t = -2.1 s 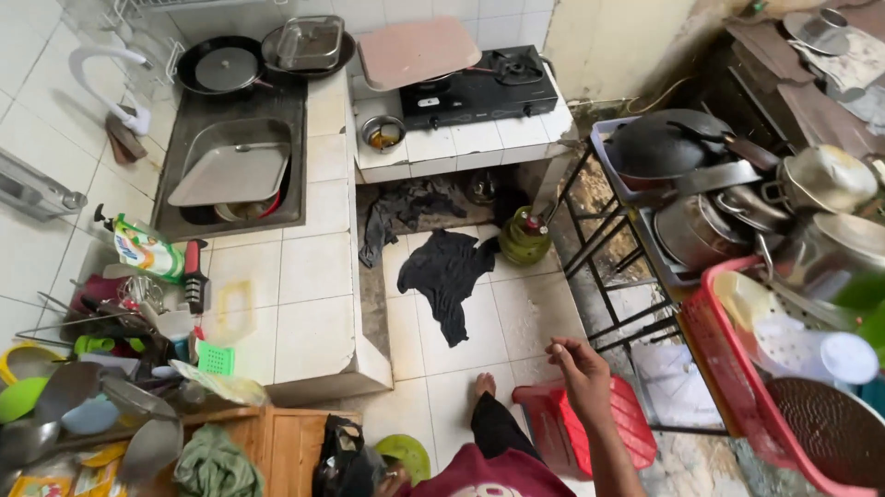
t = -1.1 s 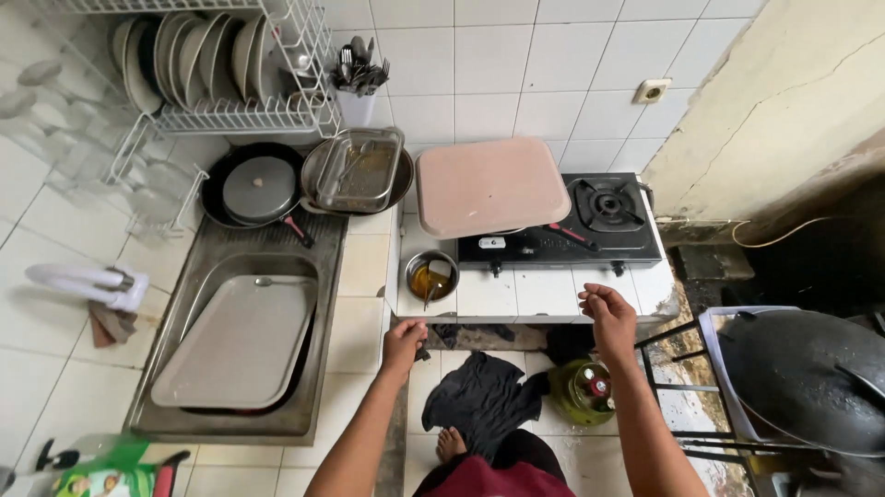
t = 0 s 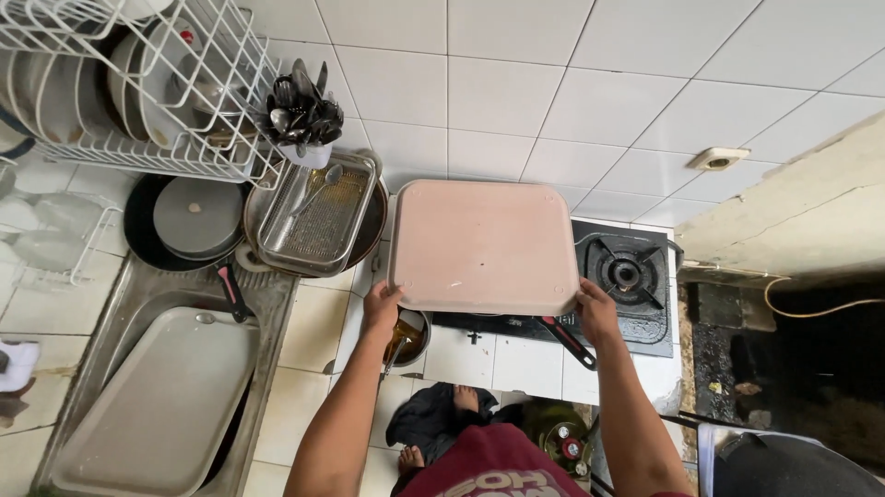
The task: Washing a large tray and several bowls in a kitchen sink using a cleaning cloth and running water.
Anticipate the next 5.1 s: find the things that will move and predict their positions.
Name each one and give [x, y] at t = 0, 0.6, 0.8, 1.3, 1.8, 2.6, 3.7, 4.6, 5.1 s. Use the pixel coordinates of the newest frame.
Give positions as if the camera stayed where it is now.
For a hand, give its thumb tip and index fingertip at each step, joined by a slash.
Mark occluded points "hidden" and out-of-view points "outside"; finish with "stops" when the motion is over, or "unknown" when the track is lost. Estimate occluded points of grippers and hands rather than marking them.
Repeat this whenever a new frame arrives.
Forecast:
pink tray: [483, 248] [525, 224] [515, 227] [492, 256] [486, 252] [483, 245] [429, 209] stops
left hand: [407, 283]/[390, 280] [437, 231]/[415, 232] [432, 250]/[411, 248] [411, 306]/[396, 297] [409, 305]/[393, 298] [411, 302]/[396, 293] outside outside outside
right hand: [577, 294]/[578, 279] [644, 275]/[637, 263] [632, 286]/[626, 272] [588, 307]/[588, 289] [580, 302]/[580, 284] [575, 301]/[575, 288] [333, 361]/[321, 349] outside outside

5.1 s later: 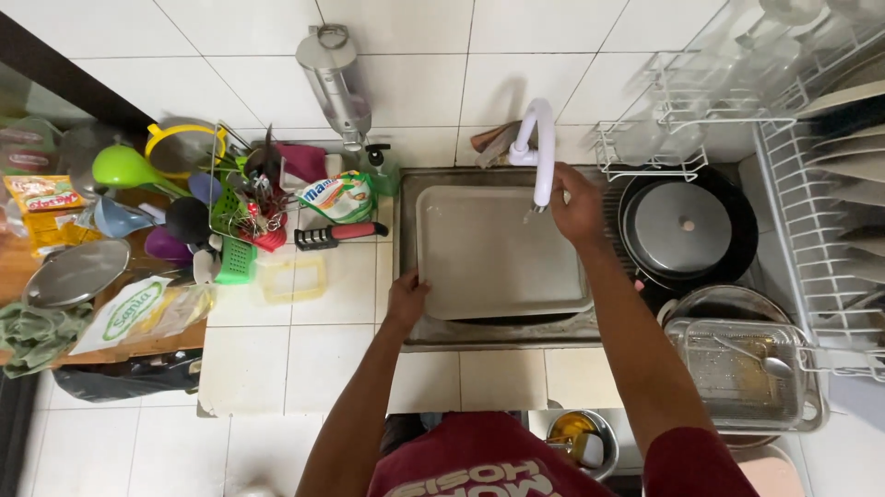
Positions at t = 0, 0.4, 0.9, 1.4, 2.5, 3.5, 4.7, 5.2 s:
large grey-beige tray: [501, 253] [502, 259] [507, 260] [480, 266] [490, 281] [482, 280] [367, 280] [366, 278]
metal spoon: [564, 254] [564, 254] [564, 254] [551, 250] [494, 246] [509, 260] hidden [509, 263]
left hand: [430, 281]/[427, 267] [433, 284]/[430, 274] [433, 288]/[434, 277] [412, 294]/[412, 282] [412, 311]/[413, 300] [404, 315]/[408, 306] [317, 326]/[311, 308] [325, 324]/[315, 306]
right hand: [557, 182]/[548, 165] [527, 219]/[523, 214] [437, 276]/[436, 255] [552, 261]/[562, 249] [488, 249]/[487, 238] [499, 263]/[506, 246] [527, 291]/[531, 273] [511, 245]/[542, 221]

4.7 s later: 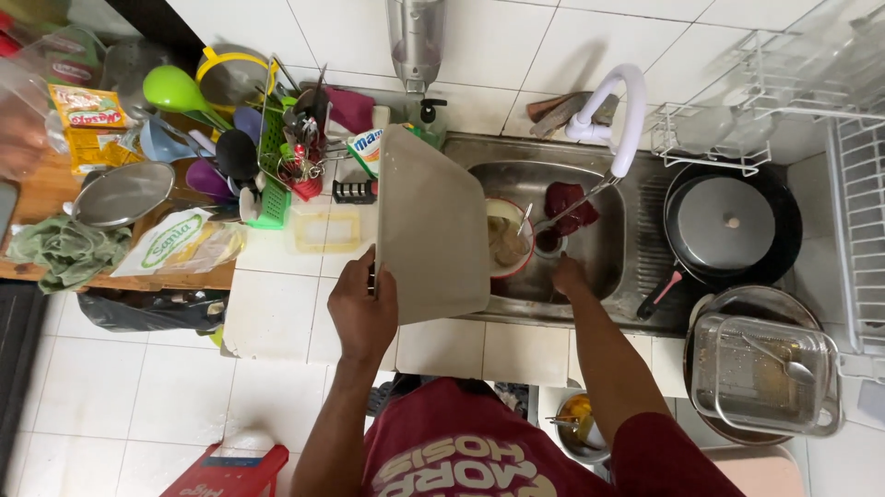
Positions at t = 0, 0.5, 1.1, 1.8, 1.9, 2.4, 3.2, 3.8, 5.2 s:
large grey-beige tray: [430, 228] [431, 224] [439, 226] [454, 252] [456, 256] [448, 272] [458, 272] [469, 267] [466, 273]
dark maroon cloth: [568, 207] [567, 201] [599, 180] [627, 161] stops
magenta scouring cloth: [348, 109] [348, 109] [348, 109] [348, 109] [348, 109] [343, 104] [390, 119] [470, 118] [496, 212]
left hand: [378, 268]/[373, 249] [389, 266]/[379, 246] [394, 269]/[387, 248] [389, 289]/[389, 277] [394, 292]/[393, 281] [381, 302]/[390, 293] [383, 305]/[378, 288] [430, 150]/[432, 106] [399, 252]/[379, 231]
right hand: [557, 268]/[562, 252] [550, 220]/[585, 199] [617, 177]/[628, 165] [520, 208]/[521, 191] [486, 192]/[488, 176] [346, 111]/[338, 120] [362, 131]/[386, 135] [492, 90]/[465, 91] [486, 197]/[489, 193]

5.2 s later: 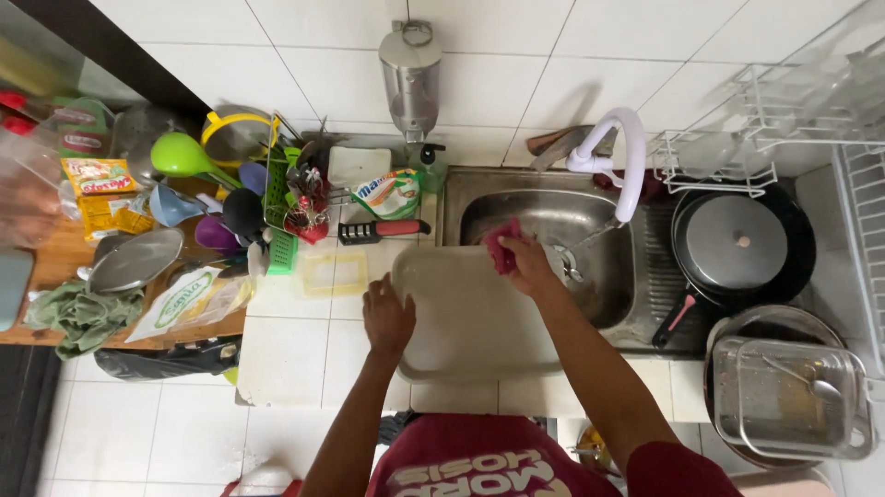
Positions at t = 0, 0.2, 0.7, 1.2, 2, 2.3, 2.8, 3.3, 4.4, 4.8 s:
large grey-beige tray: [477, 313] [476, 313] [467, 304] [476, 308] [504, 303] [460, 283] [455, 290] [447, 294] [456, 289] [464, 292]
magenta scouring cloth: [503, 247] [521, 283] [528, 286] [422, 302] [477, 278] [448, 328] [420, 327] [460, 321] [454, 298] [451, 287]
left hand: [409, 298]/[388, 277] [406, 321]/[399, 315] [406, 319]/[409, 305] [402, 317]/[405, 291] [427, 318]/[429, 293] [412, 315]/[404, 291] [410, 323]/[413, 309] [408, 338]/[416, 346] [399, 330]/[410, 347] [404, 337]/[414, 344]
right hand: [493, 238]/[496, 234] [518, 276]/[518, 272] [528, 292]/[532, 265] [430, 311]/[415, 283] [479, 283]/[475, 263] [440, 339]/[443, 317] [409, 319]/[407, 280] [463, 306]/[477, 281] [401, 341]/[409, 297] [443, 296]/[459, 265]

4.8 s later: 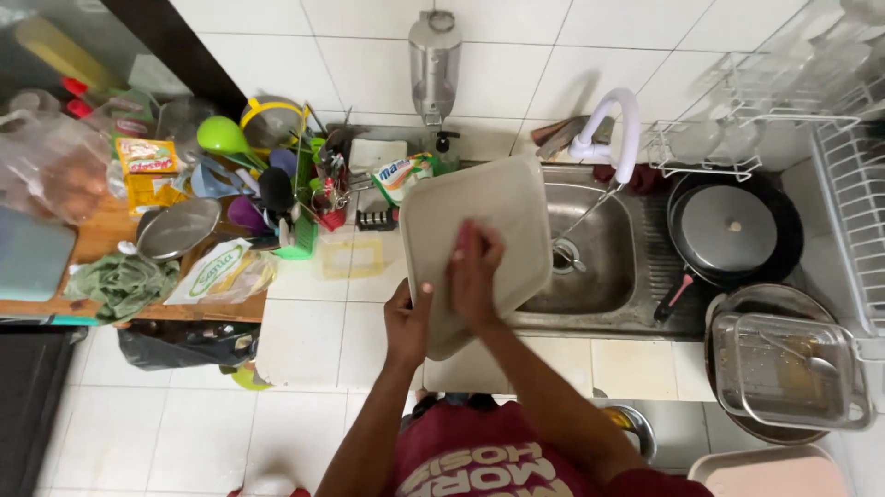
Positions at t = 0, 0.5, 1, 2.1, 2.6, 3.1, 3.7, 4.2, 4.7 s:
large grey-beige tray: [477, 248] [486, 254] [452, 285] [498, 272] [529, 261] [566, 247] [596, 247] [577, 235] [532, 241]
magenta scouring cloth: [466, 242] [485, 214] [525, 241] hidden hidden hidden hidden hidden hidden
left hand: [423, 287]/[431, 296] [436, 280]/[447, 292] [399, 303]/[414, 313] [439, 292]/[445, 295] [472, 283]/[468, 287] [504, 277]/[478, 260] [520, 278]/[496, 255] [493, 260]/[478, 248] [462, 257]/[451, 244]
right hand: [458, 253]/[472, 225] [492, 229]/[490, 201] [531, 221]/[524, 231] [568, 213]/[555, 215] [597, 212]/[611, 199] [662, 214]/[668, 213] [689, 235]/[697, 233] [672, 234]/[664, 239] [617, 240]/[613, 244]

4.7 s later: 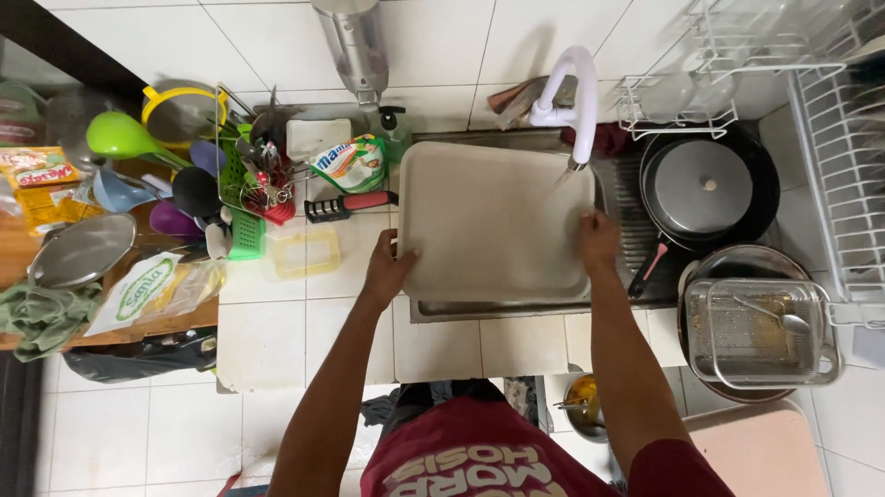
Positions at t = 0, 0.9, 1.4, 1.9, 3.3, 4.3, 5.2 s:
large grey-beige tray: [496, 222] [489, 252] [466, 229] [470, 220] [554, 294] outside outside
left hand: [418, 250]/[407, 234] [415, 273]/[419, 258] [402, 264]/[406, 249] [403, 262]/[411, 258] [466, 300]/[470, 309] [539, 471]/[544, 457] outside
right hand: [588, 213]/[585, 216] [439, 227]/[439, 198] [533, 186]/[532, 194] [553, 200]/[549, 201] [607, 407]/[609, 401] outside outside

